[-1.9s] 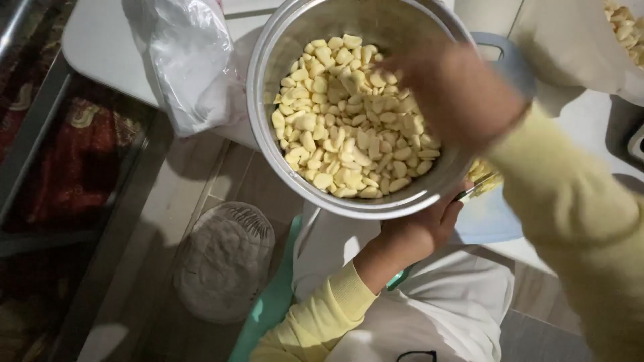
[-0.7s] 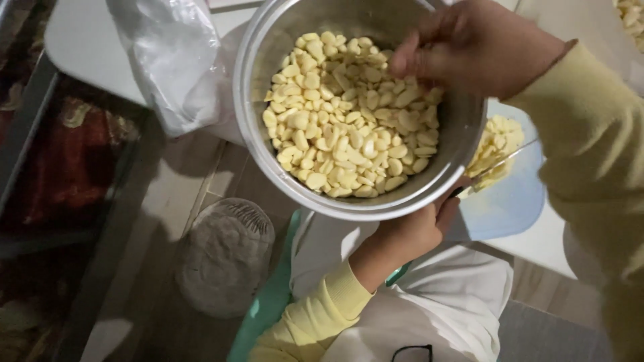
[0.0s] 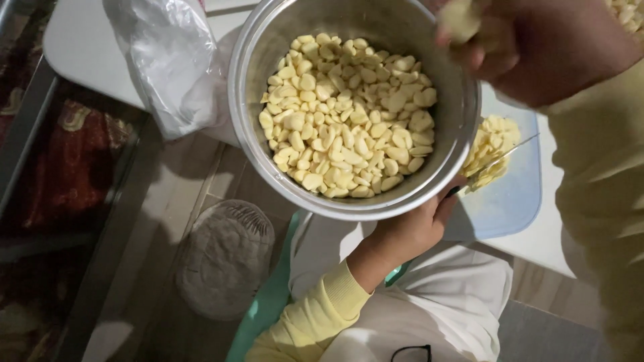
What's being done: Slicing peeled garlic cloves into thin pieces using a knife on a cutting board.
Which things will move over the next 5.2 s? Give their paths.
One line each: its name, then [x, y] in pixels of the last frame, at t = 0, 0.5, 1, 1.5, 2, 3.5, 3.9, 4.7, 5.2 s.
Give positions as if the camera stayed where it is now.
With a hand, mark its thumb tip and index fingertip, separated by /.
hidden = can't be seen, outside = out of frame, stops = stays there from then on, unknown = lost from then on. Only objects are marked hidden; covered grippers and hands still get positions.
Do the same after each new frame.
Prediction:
small knife with dark green handle: [473, 178] [463, 185] [468, 185] [474, 184] [468, 192] [500, 206] [495, 216] [491, 219] [498, 217]
handful of peeled garlic cloves: [461, 20] [427, 40] [401, 55] [578, 47] hidden [531, 139] stops
peeled garlic clove: hidden hidden hidden hidden hidden [518, 193] [515, 199] [507, 204] [508, 204]
left hand: [456, 196]/[464, 175] [454, 198]/[462, 176] [455, 198]/[464, 179] [454, 201]/[464, 183] [457, 207]/[468, 188] [482, 229]/[484, 209] [475, 238]/[476, 219] [469, 243]/[475, 222] [468, 249]/[482, 227]
right hand: [471, 12]/[436, 28] [406, 72]/[411, 78] [397, 42]/[382, 58] [590, 19]/[570, 31] [534, 132]/[533, 127] [517, 203]/[525, 197] [514, 211]/[531, 194] [506, 209]/[518, 201] [506, 207]/[517, 202]

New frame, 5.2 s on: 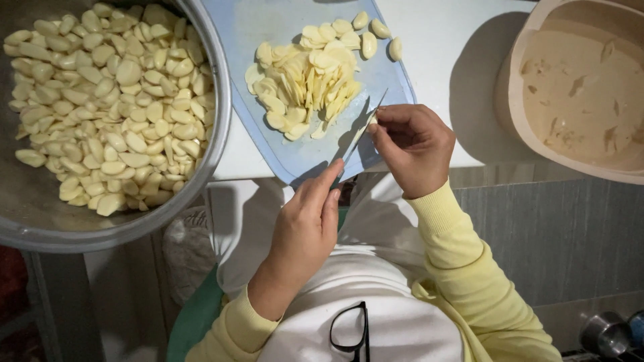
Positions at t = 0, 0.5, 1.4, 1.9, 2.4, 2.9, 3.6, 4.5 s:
small knife with dark green handle: [354, 144] [355, 143] [362, 133] [358, 138] [356, 136] [355, 138] [355, 138] [353, 149]

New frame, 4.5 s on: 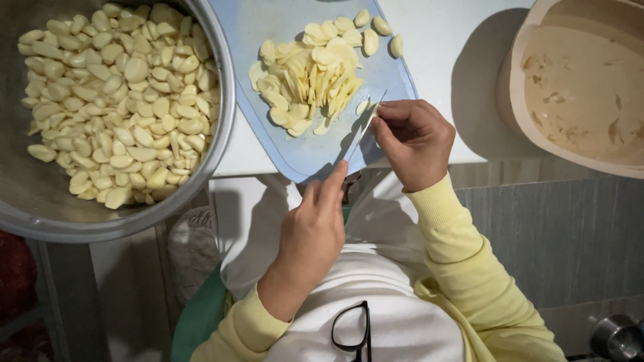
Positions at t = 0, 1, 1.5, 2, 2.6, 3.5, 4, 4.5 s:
small knife with dark green handle: [355, 144] [362, 127] [358, 131] [354, 142] [352, 147] [361, 131] [357, 135] [356, 139]
left hand: [337, 194]/[344, 164] [344, 174]/[352, 146] [334, 180]/[345, 150] [337, 188]/[345, 160] [336, 195]/[343, 166] [343, 178]/[351, 150] [336, 178]/[344, 152] [339, 186]/[346, 157]

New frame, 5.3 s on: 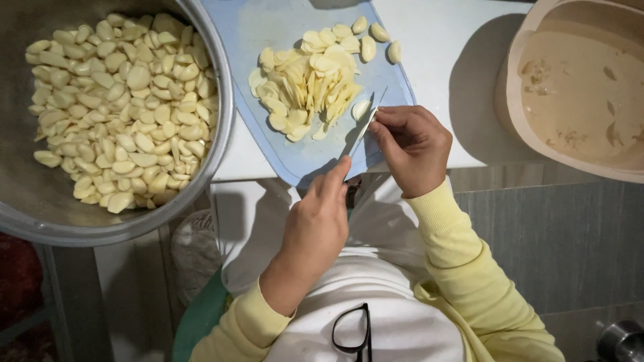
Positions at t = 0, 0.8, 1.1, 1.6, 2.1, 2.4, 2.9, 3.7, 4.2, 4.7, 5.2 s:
small knife with dark green handle: [359, 140] [364, 125] [355, 140] [342, 138] [341, 144] [344, 140] [348, 139] [353, 140] [355, 137] [360, 128] [359, 129]
peeled garlic clove: [372, 119] [369, 118] [370, 119] [380, 117] [417, 70] [415, 68] stops
peeled garlic clove: [394, 52] [394, 52] [394, 52] [394, 52] [394, 52] [394, 51] [376, 104] [371, 113] stops
left hand: [341, 186]/[347, 159] [343, 177]/[352, 147] [336, 184]/[344, 157] [326, 177]/[334, 148] [325, 181]/[332, 154] [326, 181]/[333, 154] [332, 177]/[338, 150] [335, 187]/[342, 158] [335, 187]/[344, 159] [339, 177]/[349, 150] [340, 176]/[347, 150]
right hand: [373, 123]/[379, 114] [373, 123]/[379, 112] [372, 124]/[377, 114] [387, 125]/[385, 113] [429, 78]/[427, 57] [404, 63]/[397, 42] [384, 111]/[384, 99] [373, 121]/[378, 109] stops

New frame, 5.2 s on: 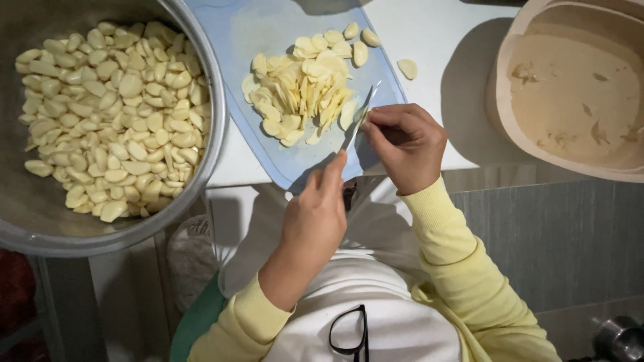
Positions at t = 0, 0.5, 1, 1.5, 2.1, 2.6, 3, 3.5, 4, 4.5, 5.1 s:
small knife with dark green handle: [354, 134] [349, 139] [347, 140] [344, 149] [348, 143] [355, 131] [346, 138] [346, 145] [346, 148] [351, 137] [349, 144]
left hand: [336, 181]/[343, 154] [328, 186]/[336, 157] [328, 184]/[335, 156] [329, 195]/[335, 165] [332, 190]/[339, 162] [338, 177]/[344, 151] [327, 183]/[335, 155] [329, 194]/[336, 165] [330, 194]/[336, 166] [332, 183]/[340, 156] [331, 193]/[339, 164]

